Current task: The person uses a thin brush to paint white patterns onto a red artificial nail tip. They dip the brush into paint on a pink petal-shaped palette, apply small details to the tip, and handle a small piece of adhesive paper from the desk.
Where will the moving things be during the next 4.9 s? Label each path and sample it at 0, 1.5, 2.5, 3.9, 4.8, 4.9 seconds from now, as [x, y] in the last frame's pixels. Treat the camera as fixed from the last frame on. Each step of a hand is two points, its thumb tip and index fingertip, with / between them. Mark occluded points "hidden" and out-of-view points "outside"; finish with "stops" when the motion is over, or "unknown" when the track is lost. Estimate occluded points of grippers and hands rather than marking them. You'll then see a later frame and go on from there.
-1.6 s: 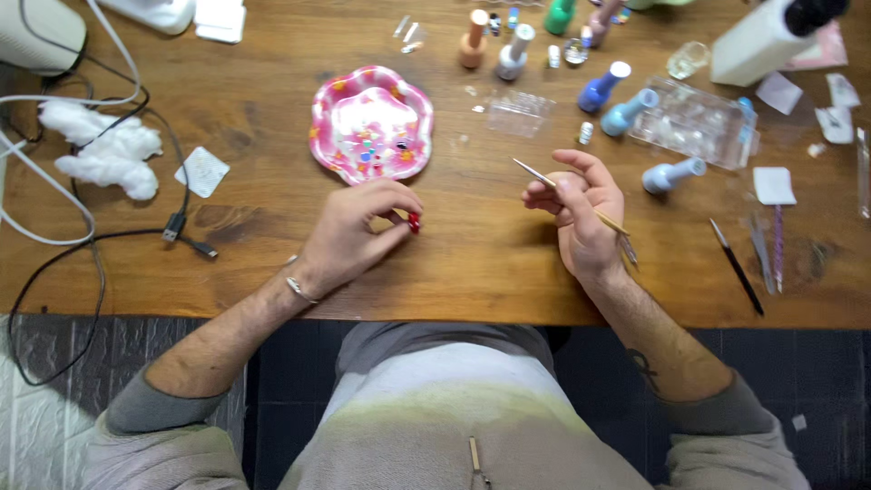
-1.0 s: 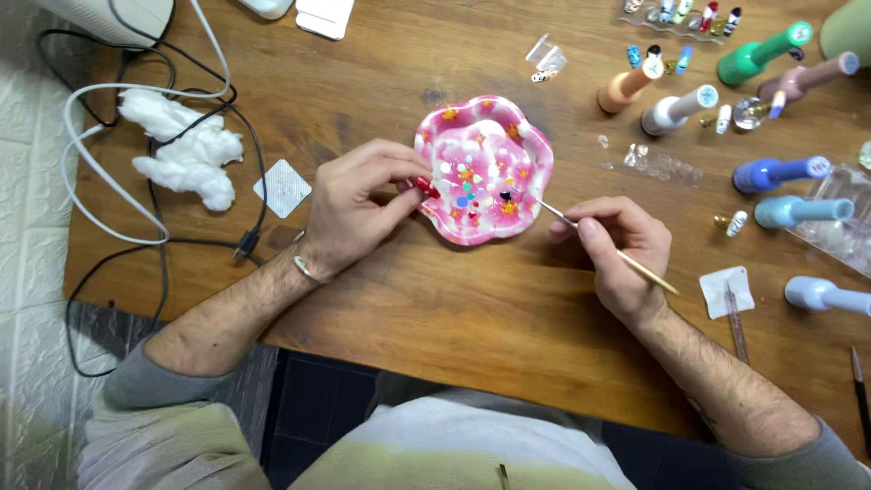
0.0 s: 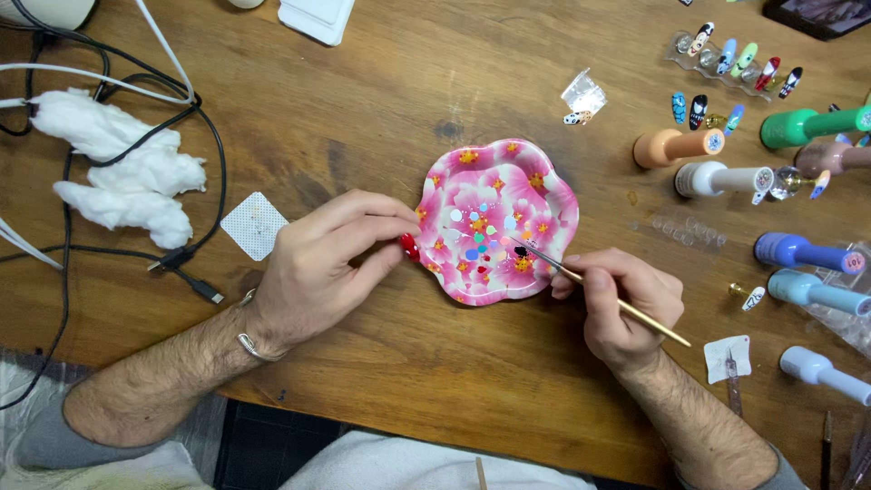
thin gold-handled nail brush: [599, 291] [604, 281] [596, 284] [590, 288] [667, 391] [671, 407]
red artificial nail tip: [410, 246] [397, 223] [398, 221] [400, 223] [538, 380] [544, 367]
left hand: [402, 240]/[417, 228] [391, 217]/[405, 210] [392, 216]/[404, 209] [392, 217]/[404, 210] [533, 378]/[529, 374] [540, 367]/[542, 364]
right hand: [596, 262]/[570, 261] [596, 255]/[580, 247] [578, 257]/[581, 247] [565, 265]/[578, 250] [630, 365]/[639, 362] [622, 377]/[639, 381]

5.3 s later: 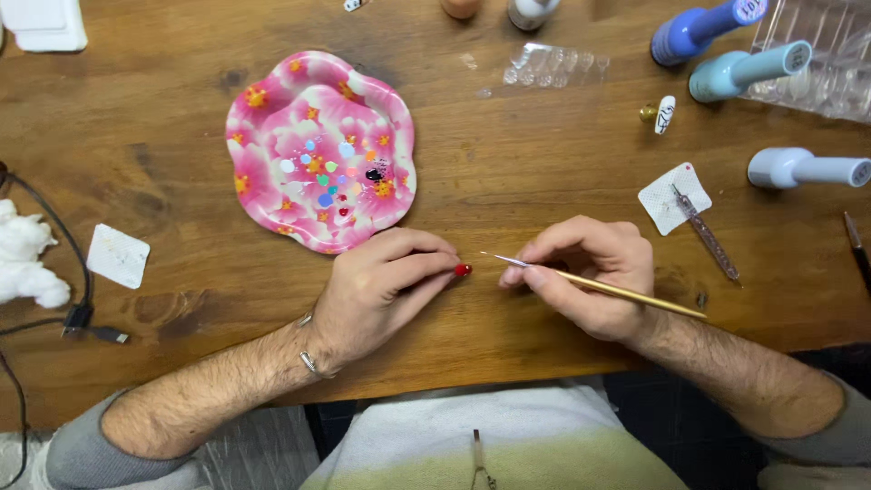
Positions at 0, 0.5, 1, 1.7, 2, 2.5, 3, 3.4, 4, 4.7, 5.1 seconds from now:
thin gold-handled nail brush: [596, 286] [574, 306] [562, 308] [559, 307] [558, 309] [556, 310] [555, 309] [555, 309] [557, 311] stops
left hand: [450, 271]/[459, 269] [445, 270]/[445, 273] stops
right hand: [520, 272]/[524, 267] [484, 286]/[498, 287] [478, 286]/[490, 291] [472, 284]/[482, 291] [472, 287]/[484, 291] stops

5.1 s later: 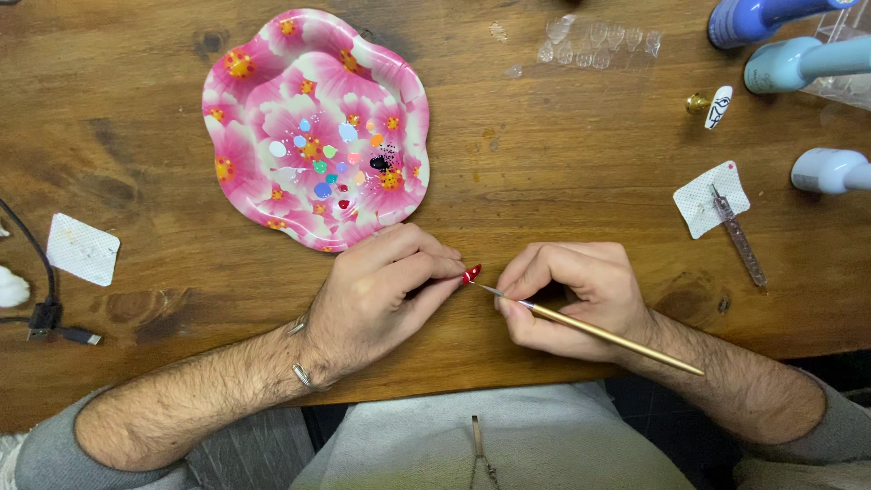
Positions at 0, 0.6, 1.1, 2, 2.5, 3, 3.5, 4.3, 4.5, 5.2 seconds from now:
thin gold-handled nail brush: [592, 329] [590, 332] [590, 331] [595, 338] [583, 335] [583, 333] [579, 332] [577, 265] [530, 229] [480, 197]
red artificial nail tip: [471, 274] [471, 272] [472, 272] [477, 269] [476, 268] [476, 268] [476, 268] [470, 311] [277, 245] [176, 140]
left hand: [459, 273]/[459, 276] [460, 272]/[460, 274] [461, 271]/[461, 275] [466, 273]/[468, 272] [465, 271]/[470, 268] [466, 270]/[469, 270] [465, 269]/[470, 269] [451, 308]/[459, 306] [282, 243]/[278, 237] [192, 155]/[172, 143]
right hand: [493, 300]/[509, 305] [493, 301]/[510, 308] [495, 297]/[512, 304] [509, 296]/[514, 301] [501, 295]/[512, 300] [501, 295]/[512, 299] [499, 292]/[510, 299] [552, 236]/[497, 238] [494, 200]/[504, 184] [458, 168]/[457, 166]

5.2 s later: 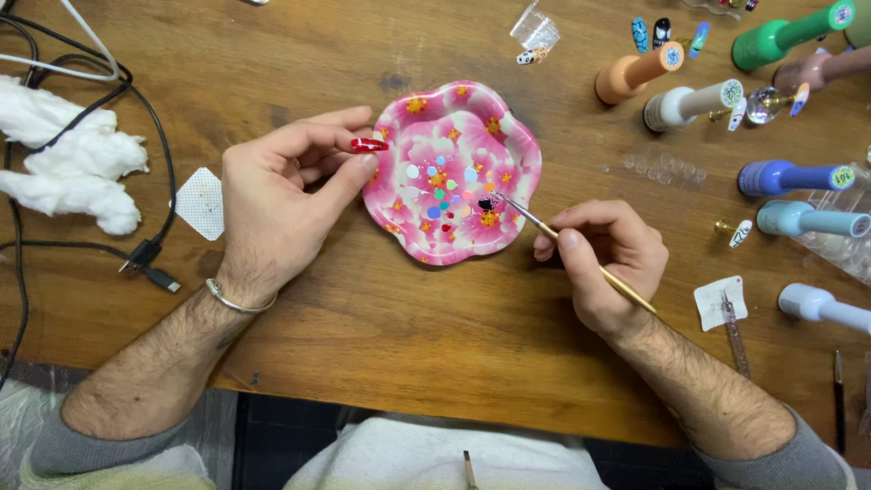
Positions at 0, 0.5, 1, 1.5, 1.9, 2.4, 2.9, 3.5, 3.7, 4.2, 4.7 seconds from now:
thin gold-handled nail brush: [574, 252] [567, 248] [556, 233] [542, 220] [542, 226] [530, 234] [535, 232] [527, 234] stops
red artificial nail tip: [369, 146] [401, 181] [401, 187] [398, 184] [402, 180] [398, 169] [391, 166] [392, 170] stops
left hand: [375, 160]/[363, 147] [395, 182]/[397, 175] [383, 181]/[398, 177] [382, 181]/[393, 174] [379, 181]/[394, 171] [387, 168]/[394, 158] stops
right hand: [565, 227]/[559, 225] [546, 229]/[548, 226] [528, 216]/[532, 213] [519, 207]/[530, 202] [518, 213]/[524, 210] [504, 227]/[512, 222] [511, 221]/[516, 218] [501, 225]/[506, 225] stops

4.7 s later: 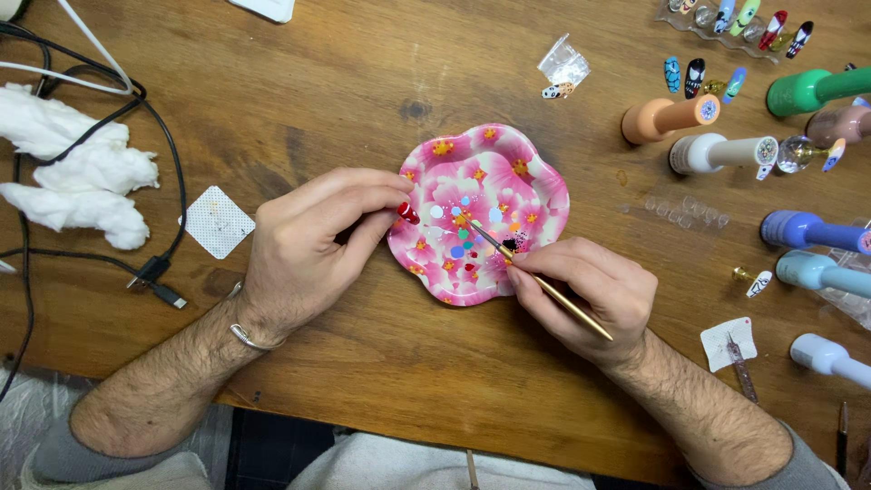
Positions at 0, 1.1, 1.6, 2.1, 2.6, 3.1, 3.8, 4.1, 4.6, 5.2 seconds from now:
thin gold-handled nail brush: [539, 280] [535, 304] [520, 299] [520, 300] [539, 293] [541, 281] [536, 278] [539, 282] [608, 296] [693, 392]
red artificial nail tip: [408, 212] [420, 224] [430, 237] [430, 237] [426, 231] [418, 221] [418, 225] [418, 225] [415, 215] [549, 352]
left hand: [396, 208]/[407, 203] [413, 224]/[418, 216] [412, 236]/[428, 225] [415, 236]/[428, 225] [410, 230]/[424, 222] [399, 218]/[413, 212] [402, 222]/[413, 215] [402, 222]/[413, 214] [402, 218]/[401, 216] [530, 351]/[539, 352]
right hand: [512, 269]/[516, 265] [530, 308]/[529, 290] [513, 308]/[515, 292] [514, 309]/[515, 291] [538, 302]/[527, 278] [529, 273]/[518, 265] [519, 269]/[509, 259] [522, 274]/[510, 265] [594, 292]/[571, 265] [621, 370]/[629, 365]

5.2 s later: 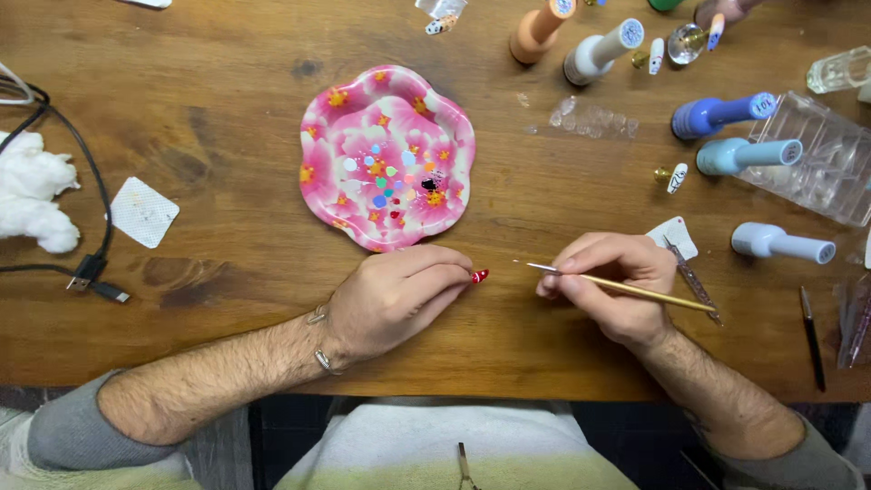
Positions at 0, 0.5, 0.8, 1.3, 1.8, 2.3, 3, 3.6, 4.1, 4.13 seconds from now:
thin gold-handled nail brush: [619, 286] [592, 301] [585, 305] [585, 312] [582, 312] stops
right hand: [552, 280]/[558, 274] [508, 287]/[522, 292] [504, 288]/[518, 294] stops

